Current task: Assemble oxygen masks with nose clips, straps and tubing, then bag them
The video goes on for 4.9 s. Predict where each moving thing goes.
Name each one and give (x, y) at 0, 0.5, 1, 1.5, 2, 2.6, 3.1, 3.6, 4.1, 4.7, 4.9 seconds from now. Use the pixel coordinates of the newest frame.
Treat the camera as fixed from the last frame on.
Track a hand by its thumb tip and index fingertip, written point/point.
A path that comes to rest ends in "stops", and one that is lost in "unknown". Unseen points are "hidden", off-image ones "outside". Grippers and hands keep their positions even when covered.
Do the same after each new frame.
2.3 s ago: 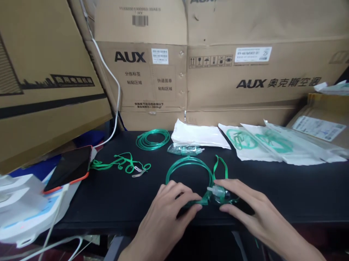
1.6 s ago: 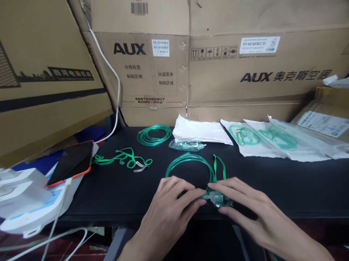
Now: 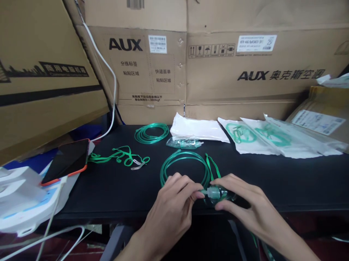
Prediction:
clear green oxygen mask with strap: (219, 194) (220, 195) (219, 194) (220, 194) (224, 189) (220, 195) (219, 193) (219, 192) (220, 194) (220, 191) (220, 190)
left hand: (193, 190)/(204, 194) (199, 191)/(205, 199) (200, 192)/(203, 198) (196, 191)/(202, 197) (201, 190)/(206, 189) (195, 192)/(205, 196) (196, 191)/(204, 194) (201, 192)/(205, 193) (200, 193)/(203, 199) (200, 193)/(206, 191) (200, 192)/(207, 188)
right hand: (215, 204)/(209, 188) (217, 203)/(210, 189) (216, 202)/(210, 186) (214, 202)/(210, 187) (213, 199)/(215, 182) (215, 203)/(212, 190) (215, 203)/(213, 187) (217, 202)/(214, 185) stops

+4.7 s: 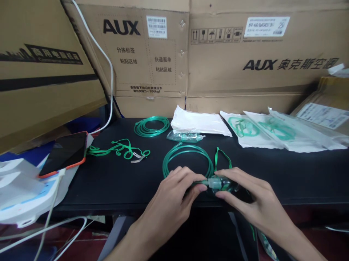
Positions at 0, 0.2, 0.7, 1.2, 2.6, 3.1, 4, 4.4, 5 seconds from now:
left hand: (202, 186)/(208, 184) (202, 185)/(209, 181) (203, 187)/(208, 184) (199, 185)/(208, 187) (202, 186)/(205, 192) (200, 184)/(204, 191) (196, 185)/(207, 188) (196, 184)/(207, 188) (201, 186)/(207, 193)
right hand: (218, 192)/(216, 177) (218, 191)/(217, 177) (221, 195)/(219, 182) (221, 194)/(216, 181) (217, 196)/(214, 178) (216, 198)/(214, 181) (218, 199)/(217, 184) (217, 198)/(215, 183) (220, 197)/(217, 181)

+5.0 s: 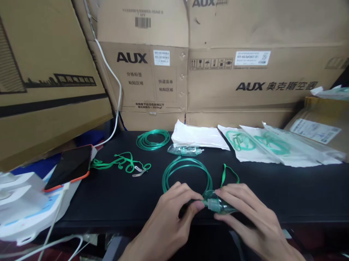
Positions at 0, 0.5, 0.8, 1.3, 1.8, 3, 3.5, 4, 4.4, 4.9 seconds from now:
left hand: (200, 201)/(206, 208) (200, 201)/(205, 209) (198, 200)/(204, 208) (199, 198)/(207, 200) (195, 200)/(204, 207) (199, 201)/(205, 206) (199, 202)/(204, 206) (198, 202)/(202, 208) (193, 203)/(201, 209) (191, 204)/(201, 209)
right hand: (220, 213)/(216, 196) (219, 216)/(214, 197) (218, 215)/(212, 197) (217, 209)/(213, 193) (216, 212)/(213, 196) (217, 212)/(211, 194) (221, 209)/(213, 193) (219, 213)/(214, 199) (217, 216)/(213, 204) (217, 215)/(213, 205)

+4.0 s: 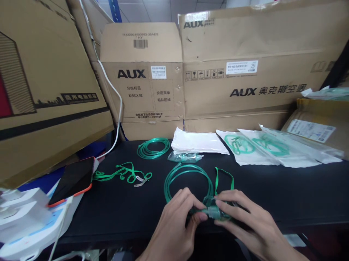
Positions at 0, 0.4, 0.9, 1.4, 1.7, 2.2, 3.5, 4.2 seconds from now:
clear green oxygen mask with strap: (219, 210) (218, 211) (219, 212) (222, 210) (230, 207) (236, 184) (236, 184) (236, 196)
coiled green oxygen tubing: (188, 188) (188, 189) (189, 188) (189, 188) (188, 190) (216, 215) (207, 201) (228, 232)
left hand: (200, 210)/(204, 216) (195, 211)/(203, 217) (193, 213)/(203, 217) (201, 212)/(207, 214) (180, 215)/(185, 200) (199, 238)/(208, 227) (191, 189)/(195, 191) outside
right hand: (223, 221)/(215, 206) (220, 224)/(215, 211) (220, 222)/(215, 211) (222, 216)/(212, 202) (234, 209)/(216, 199) (254, 214)/(238, 205) (219, 221)/(214, 216) (226, 231)/(209, 247)

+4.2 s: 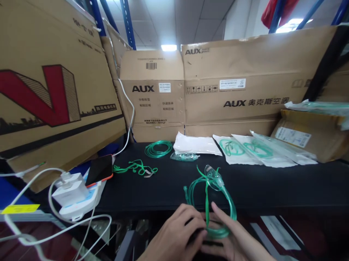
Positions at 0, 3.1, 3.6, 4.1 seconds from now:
coiled green oxygen tubing: (211, 206) hidden hidden (222, 206)
white packaging pouch: (196, 144) (192, 169) (193, 168) (195, 166)
left hand: (200, 231)/(208, 233) (202, 180)/(207, 174) (204, 182)/(208, 176) (212, 193)/(215, 192)

